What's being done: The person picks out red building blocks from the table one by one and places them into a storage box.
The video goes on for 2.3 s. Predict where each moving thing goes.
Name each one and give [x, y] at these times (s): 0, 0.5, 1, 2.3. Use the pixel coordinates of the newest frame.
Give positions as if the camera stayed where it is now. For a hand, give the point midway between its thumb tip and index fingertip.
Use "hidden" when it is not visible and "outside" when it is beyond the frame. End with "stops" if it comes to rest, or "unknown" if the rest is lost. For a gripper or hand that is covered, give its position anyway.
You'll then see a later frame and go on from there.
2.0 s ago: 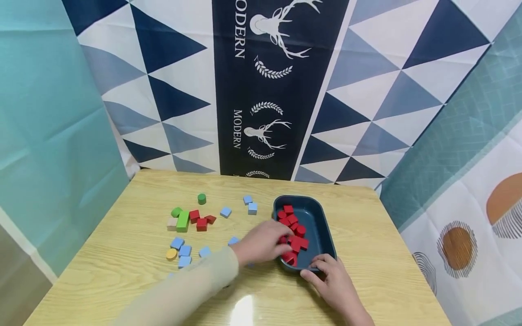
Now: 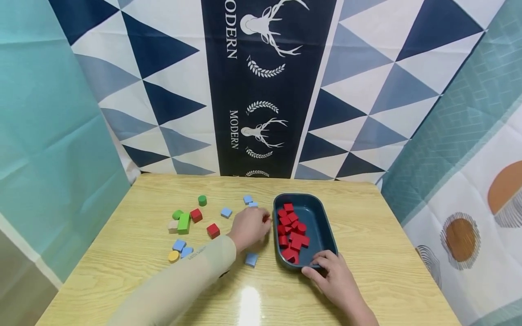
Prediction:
dark blue storage box: [304, 230] [295, 231] [280, 231] [284, 230]
red wedge block: [266, 218] [290, 236] hidden hidden
left hand: [279, 221] [305, 237] [210, 211] [233, 229]
right hand: [315, 270] [305, 272] [288, 274] [292, 271]

